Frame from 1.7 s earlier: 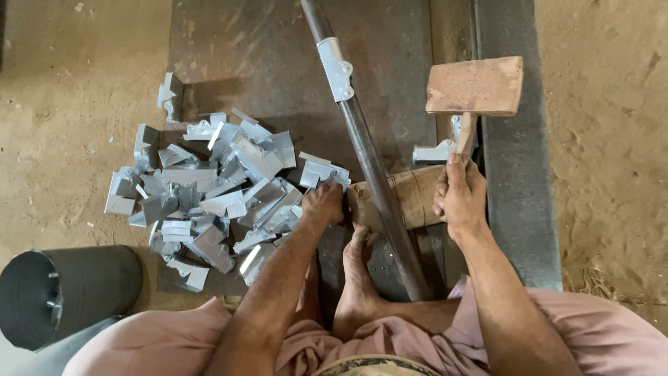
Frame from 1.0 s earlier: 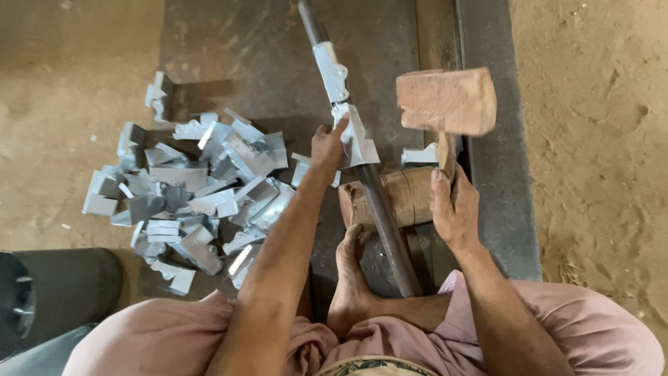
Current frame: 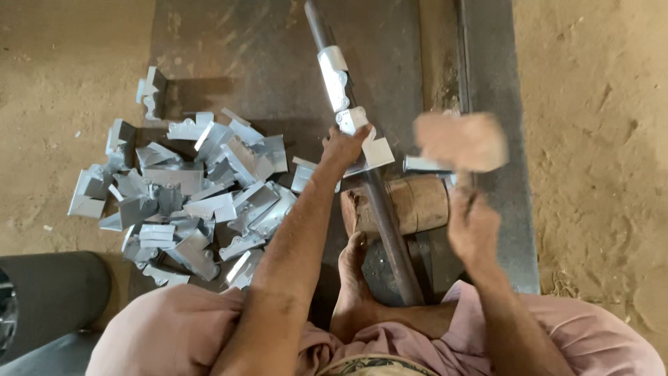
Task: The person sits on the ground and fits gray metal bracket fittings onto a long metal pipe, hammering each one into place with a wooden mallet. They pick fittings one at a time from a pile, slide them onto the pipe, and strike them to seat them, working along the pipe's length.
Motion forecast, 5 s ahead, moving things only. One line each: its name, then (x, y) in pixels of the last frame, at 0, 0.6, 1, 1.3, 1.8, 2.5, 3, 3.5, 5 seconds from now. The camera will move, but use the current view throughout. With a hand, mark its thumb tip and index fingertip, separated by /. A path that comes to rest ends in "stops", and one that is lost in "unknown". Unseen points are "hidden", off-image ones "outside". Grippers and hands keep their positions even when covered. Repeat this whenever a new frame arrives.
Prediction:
wooden mallet: (461, 146) (475, 172) (407, 154) (399, 155) (471, 135) (401, 157) (574, 147) (485, 115) (433, 110)
gray metal bracket: (364, 140) (362, 139) (358, 139) (359, 140) (360, 145) (361, 154) (354, 141) (325, 160) (352, 157)
left hand: (371, 126)/(337, 126) (357, 116)/(338, 133) (352, 114)/(349, 131) (349, 113)/(358, 131) (340, 116)/(363, 131) (334, 125)/(367, 132) (334, 184)/(366, 163) (320, 142)/(306, 130) (320, 121)/(337, 132)
right hand: (450, 195)/(460, 197) (456, 205)/(454, 198) (428, 192)/(434, 192) (436, 184)/(430, 189) (439, 186)/(424, 208) (432, 185)/(415, 208) (502, 158)/(505, 163) (464, 166)/(459, 181) (415, 176)/(414, 182)

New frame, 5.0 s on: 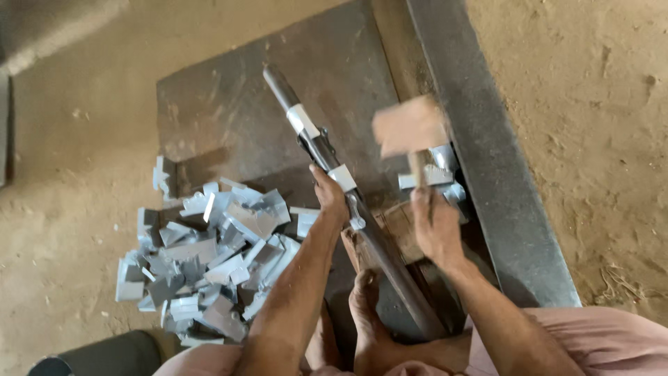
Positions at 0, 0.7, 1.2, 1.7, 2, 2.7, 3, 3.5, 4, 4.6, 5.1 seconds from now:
wooden mallet: (410, 132) (415, 139) (402, 176) (389, 185) (385, 183) (483, 134) (418, 197) (411, 192) (483, 144) (399, 172) (490, 138)
gray metal bracket: (347, 193) (349, 187) (343, 187) (294, 110) stops
gray metal bracket: (305, 220) (305, 220) (305, 220) (305, 220) (317, 225) (334, 178) (341, 173) (337, 174) (348, 176) (342, 175) (341, 178)
left hand: (312, 165)/(334, 169) (345, 162)/(356, 161) (345, 181)/(361, 190) (298, 126)/(293, 132) (297, 212)/(299, 197) (357, 174)/(339, 160) (344, 152)/(328, 151) (348, 154)/(335, 154) (350, 155)/(325, 165) (340, 151)/(332, 166) (331, 153)/(346, 166)
right hand: (410, 200)/(413, 205) (410, 207)/(414, 194) (418, 219)/(428, 216) (410, 227)/(425, 232) (408, 225)/(424, 229) (474, 218)/(478, 226) (440, 231)/(450, 231) (419, 233)/(429, 224) (469, 216)/(465, 211) (434, 206)/(433, 220) (450, 189)/(443, 211)

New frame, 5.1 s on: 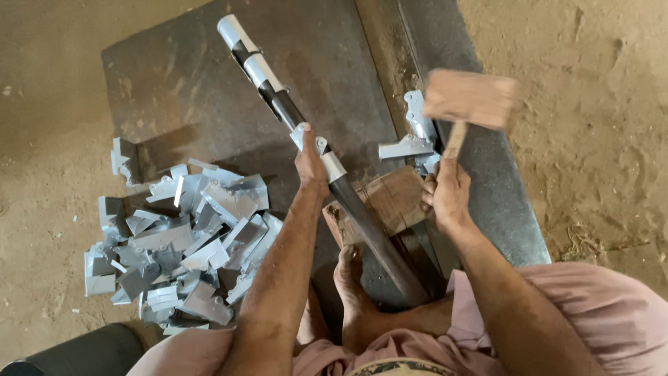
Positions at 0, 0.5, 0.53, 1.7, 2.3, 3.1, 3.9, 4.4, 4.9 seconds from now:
wooden mallet: (468, 106) (375, 146) (385, 136) (476, 127) (376, 134) (371, 139) (394, 105) (332, 140) (410, 115)
gray metal bracket: (319, 154) (319, 157) (319, 158) (310, 166) (338, 175) (336, 174) (327, 166) stops
left hand: (307, 127)/(323, 140) (301, 129)/(326, 141) (300, 131)/(327, 141) (333, 191)/(342, 175) (321, 136)/(310, 140) (294, 134)/(312, 155) (295, 137)/(324, 140) (323, 129)/(338, 129) (320, 155)/(341, 161)
right hand: (429, 160)/(422, 182) (404, 173)/(402, 181) (409, 170)/(404, 187) (449, 158)/(447, 173) (396, 176)/(397, 176) (397, 181)/(398, 181) (388, 179)/(397, 177) (376, 188)/(387, 182) (412, 177)/(413, 183)

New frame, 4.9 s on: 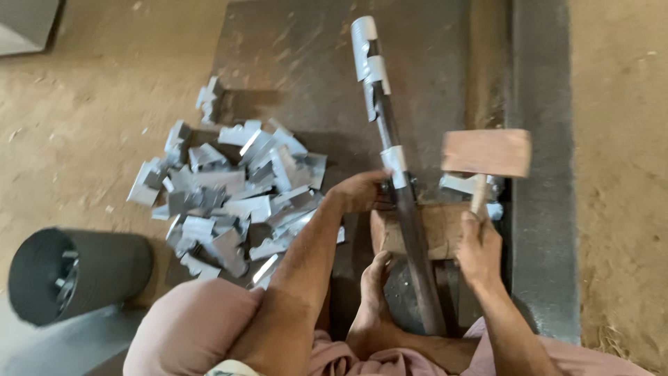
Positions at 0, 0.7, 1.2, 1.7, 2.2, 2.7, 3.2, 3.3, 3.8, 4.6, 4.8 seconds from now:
wooden mallet: (485, 158) (462, 177) (456, 174) (488, 151) (449, 185) (436, 191) (500, 202) (454, 183) (565, 166) (435, 180) (538, 170)
gray metal bracket: (364, 44) (325, 33) (315, 43) stops
gray metal bracket: (396, 171) (373, 66) stops
gray metal bracket: (287, 138) (276, 123) (269, 113) (392, 157) (392, 143) (389, 140) (397, 160) (394, 161) (390, 163) stops
left hand: (385, 161)/(399, 175) (303, 103)/(283, 96) (263, 107)/(256, 103) (398, 141)/(414, 122) (404, 135)/(379, 133) (405, 135)/(382, 138) (403, 145)/(367, 150) (403, 141)/(369, 150) (396, 140)/(377, 152) (384, 139)/(399, 157) (380, 139)/(403, 155)
right hand: (465, 215)/(461, 221) (450, 226)/(450, 242) (447, 221)/(453, 223) (471, 208)/(465, 217) (456, 231)/(461, 229) (444, 234)/(456, 226) (462, 236)/(471, 233) (464, 231)/(470, 232) (497, 214)/(486, 222) (474, 208)/(464, 221) (482, 208)/(466, 227)

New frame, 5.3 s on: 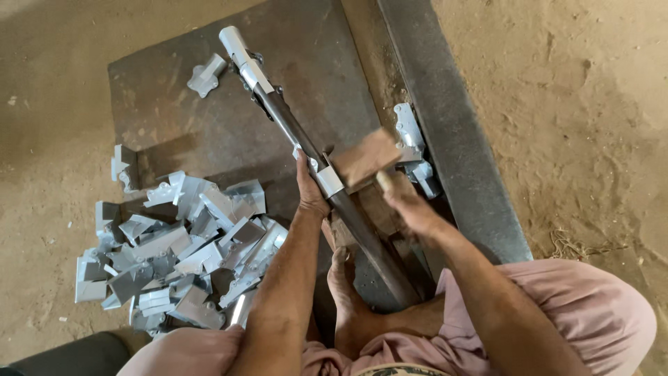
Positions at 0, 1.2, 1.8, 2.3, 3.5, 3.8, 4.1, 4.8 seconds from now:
wooden mallet: (367, 162) (441, 97) (399, 108) (351, 132) (402, 143) (374, 125) (387, 129) (430, 147)
gray metal bracket: (322, 173) (287, 195) (325, 162) (323, 166) (317, 165) (313, 163) (281, 105) (271, 98)
left hand: (296, 149)/(334, 142) (298, 168)/(286, 151) (293, 133)/(300, 152) (285, 139)/(305, 150) (313, 142)/(328, 138) (312, 155)/(333, 162) (301, 106)/(302, 123) (158, 185)/(150, 186)
right hand: (395, 182)/(397, 188) (438, 157)/(444, 168) (386, 179)/(390, 175) (373, 175)/(376, 186) (371, 180)/(374, 176) (387, 181)/(397, 186) (395, 181)/(406, 185) (428, 197)/(445, 182)

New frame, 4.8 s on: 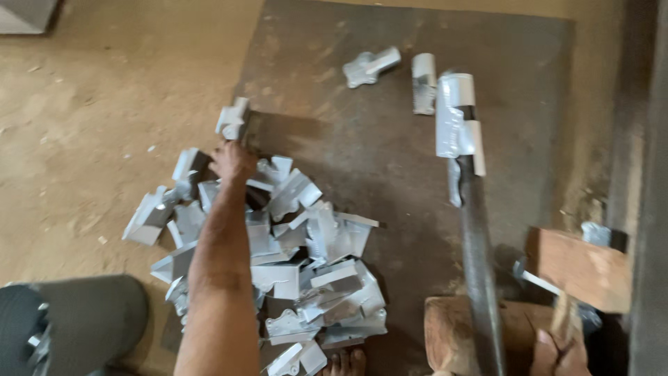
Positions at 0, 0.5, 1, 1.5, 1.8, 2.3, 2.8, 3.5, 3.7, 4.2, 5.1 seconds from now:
wooden mallet: (577, 274) (572, 247) (563, 310) (532, 311) (540, 294) (631, 277) (566, 274) (485, 248) (577, 245) (529, 262) outside
gray metal bracket: (234, 121) (432, 254) (458, 240) (466, 246) (462, 236) (459, 245) (453, 241) (460, 253) (455, 254) (454, 260) (427, 287)
left hand: (250, 148)/(241, 143) (421, 189)/(432, 169) (477, 215)/(424, 188) (476, 216)/(441, 206) (470, 213)/(421, 201) (465, 205)/(423, 211) (451, 201)/(439, 212) (446, 204)/(467, 229) (436, 203)/(465, 221) (432, 206)/(471, 222) (420, 280)/(438, 257)
right hand: (545, 330)/(574, 323) (543, 316)/(537, 313) outside outside (553, 365)/(571, 365) (566, 356)/(558, 352) (587, 351)/(567, 337) (514, 310)/(510, 299) (529, 309)/(510, 294) (546, 318)/(525, 336) (615, 330)/(597, 343)

